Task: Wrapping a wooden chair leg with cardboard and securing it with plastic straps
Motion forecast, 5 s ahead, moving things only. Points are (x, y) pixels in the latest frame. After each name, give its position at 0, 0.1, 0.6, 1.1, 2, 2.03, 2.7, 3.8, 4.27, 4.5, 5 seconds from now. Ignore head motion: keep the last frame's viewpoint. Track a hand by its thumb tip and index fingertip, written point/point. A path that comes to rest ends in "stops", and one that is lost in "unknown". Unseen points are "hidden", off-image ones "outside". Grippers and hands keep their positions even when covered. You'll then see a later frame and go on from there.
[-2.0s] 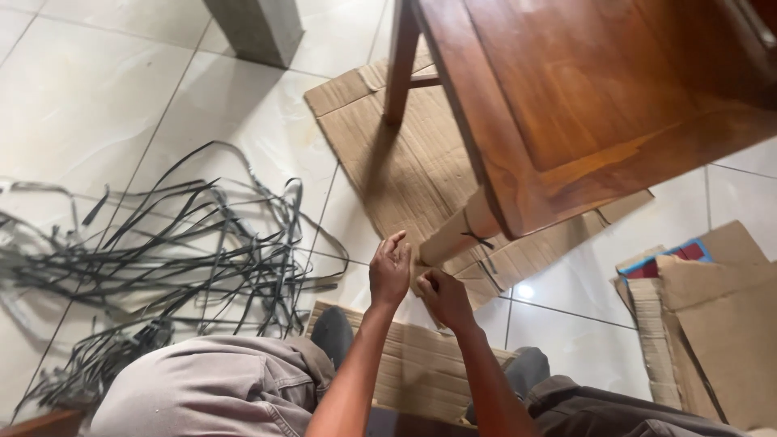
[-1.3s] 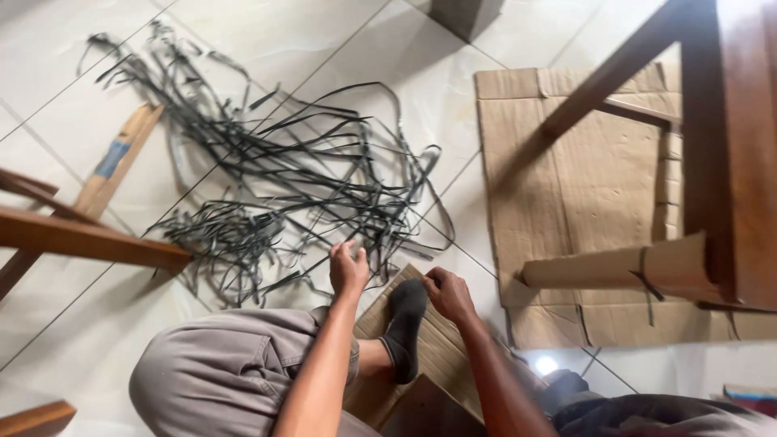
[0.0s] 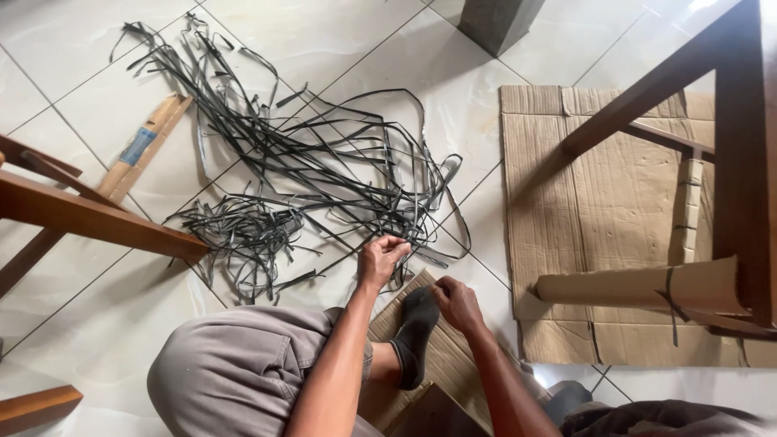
short black plastic strap: (407, 248) (416, 245) (477, 234) (549, 276) (574, 330) (574, 327) (559, 318) (543, 302) (546, 304) (546, 303) (549, 298)
left hand: (412, 248)/(406, 244) (420, 244)/(415, 242) (481, 228)/(476, 227) (548, 243)/(544, 242) (569, 267)/(575, 276) (570, 267)/(577, 277) (580, 268)/(580, 286) (539, 302)/(539, 296) (544, 314)/(545, 310) (545, 315)/(546, 312) (540, 319)/(546, 316)
right hand: (433, 288)/(434, 290) (437, 281)/(437, 283) (492, 251)/(494, 231) (558, 306)/(550, 315) (594, 344)/(585, 343) (590, 338)/(583, 337) (552, 325)/(554, 343) (548, 322)/(545, 322) (539, 322)/(535, 317) (543, 327)/(540, 320) (557, 314)/(552, 315)

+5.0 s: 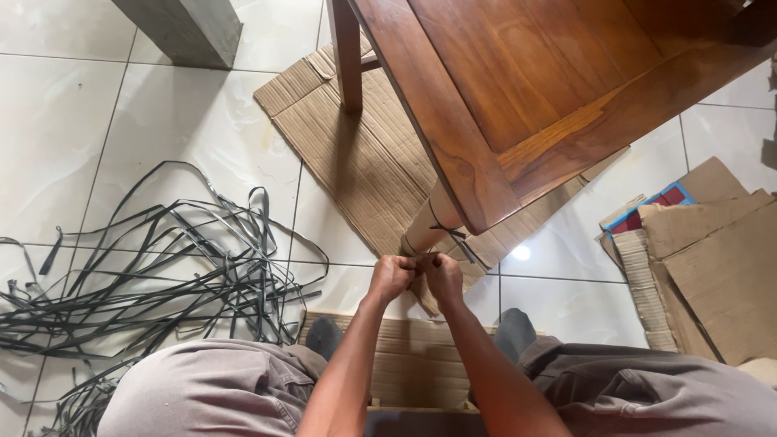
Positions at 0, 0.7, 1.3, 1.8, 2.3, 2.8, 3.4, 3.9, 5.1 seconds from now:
left hand: (415, 276)/(420, 268) (409, 262)/(412, 262) (407, 262)/(409, 265) (395, 252)/(410, 262) (417, 261)/(417, 256) (415, 269)/(412, 259) (398, 253)/(398, 250) (412, 261)/(408, 264) (407, 266)/(407, 259)

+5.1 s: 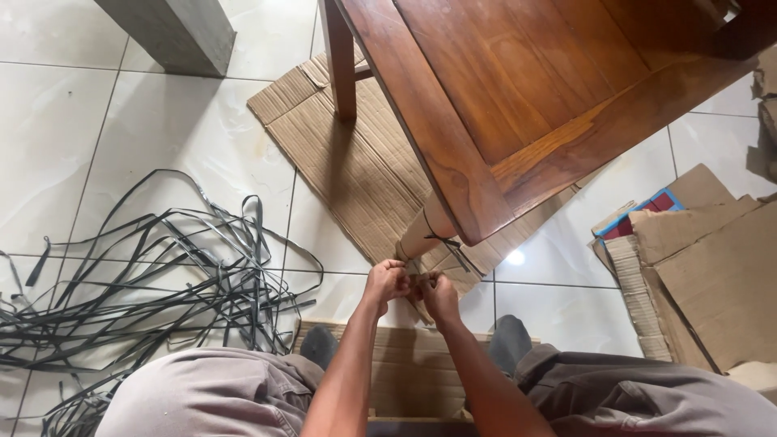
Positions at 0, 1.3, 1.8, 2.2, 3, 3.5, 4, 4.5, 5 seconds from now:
right hand: (416, 280)/(419, 281) (415, 268)/(417, 269) stops

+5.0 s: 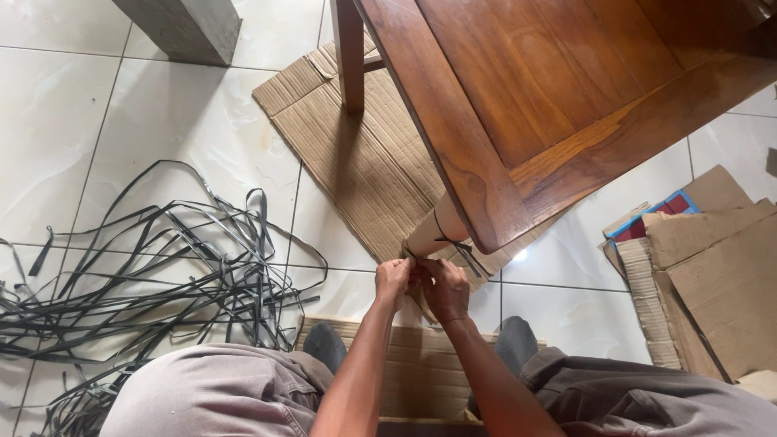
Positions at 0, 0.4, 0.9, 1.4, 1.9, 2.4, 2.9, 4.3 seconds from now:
wooden chair: (546, 91) (546, 91) (546, 91) (546, 91) (546, 91) (546, 91) (546, 91) (526, 51)
short black plastic strap: (412, 256) (412, 254) (412, 256) (412, 255) (414, 259) (414, 258) hidden (372, 230)
flat cardboard sheet: (388, 165) (388, 165) (388, 165) (388, 165) (388, 165) (388, 165) (388, 165) (438, 169)
left hand: (413, 264)/(415, 268) (412, 264)/(415, 266) (412, 270)/(415, 263) (414, 265)/(416, 263) (407, 260)/(410, 260) (404, 257)/(407, 255) (401, 203)/(407, 201) (364, 77)/(341, 41)
right hand: (421, 271)/(419, 266) (419, 271)/(419, 266) (420, 269)/(419, 264) (421, 269)/(423, 263) (426, 275)/(426, 272) (423, 284)/(425, 285) (486, 239)/(482, 248) (718, 65)/(722, 80)

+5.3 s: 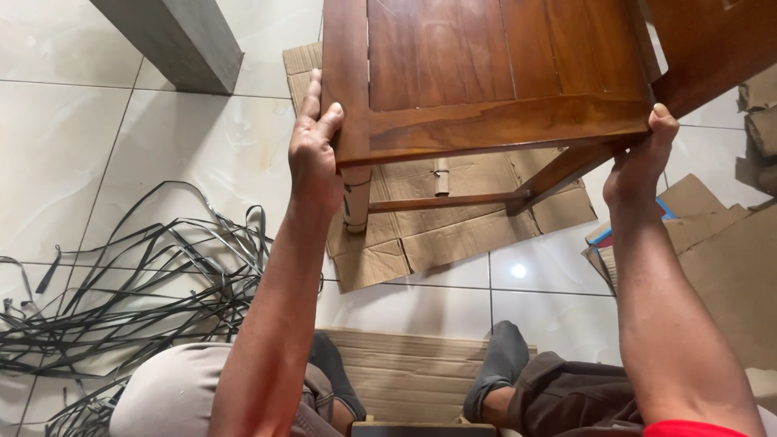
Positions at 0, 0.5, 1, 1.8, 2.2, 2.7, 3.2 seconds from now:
short black plastic strap: hidden hidden hidden hidden (272, 297) (384, 258) (384, 308)
flat cardboard sheet: (425, 182) (403, 154) stops
left hand: (332, 114)/(320, 73) (321, 160)/(338, 138) (208, 293)/(210, 289) (188, 379)/(184, 380) (244, 300)/(250, 290) (386, 277)/(385, 271) (315, 234)/(302, 241)
right hand: (658, 122)/(638, 113) (609, 191)/(576, 205) (359, 320)/(365, 319) (314, 321)/(318, 321) (295, 294)/(297, 299) (398, 241)/(391, 243) (361, 334)/(369, 325)

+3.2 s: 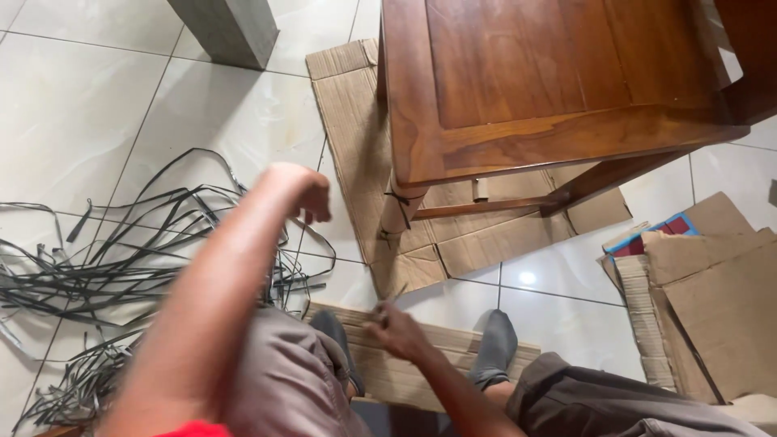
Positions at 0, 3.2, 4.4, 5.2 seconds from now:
short black plastic strap: (391, 301) (389, 299) (401, 185) (392, 198)
left hand: (326, 220)/(312, 225) (250, 310)/(262, 295) (382, 155)/(393, 150) (370, 208)/(370, 209)
right hand: (365, 326)/(374, 317) (392, 303)/(392, 306) (433, 180)/(430, 177) (417, 204)/(416, 210)

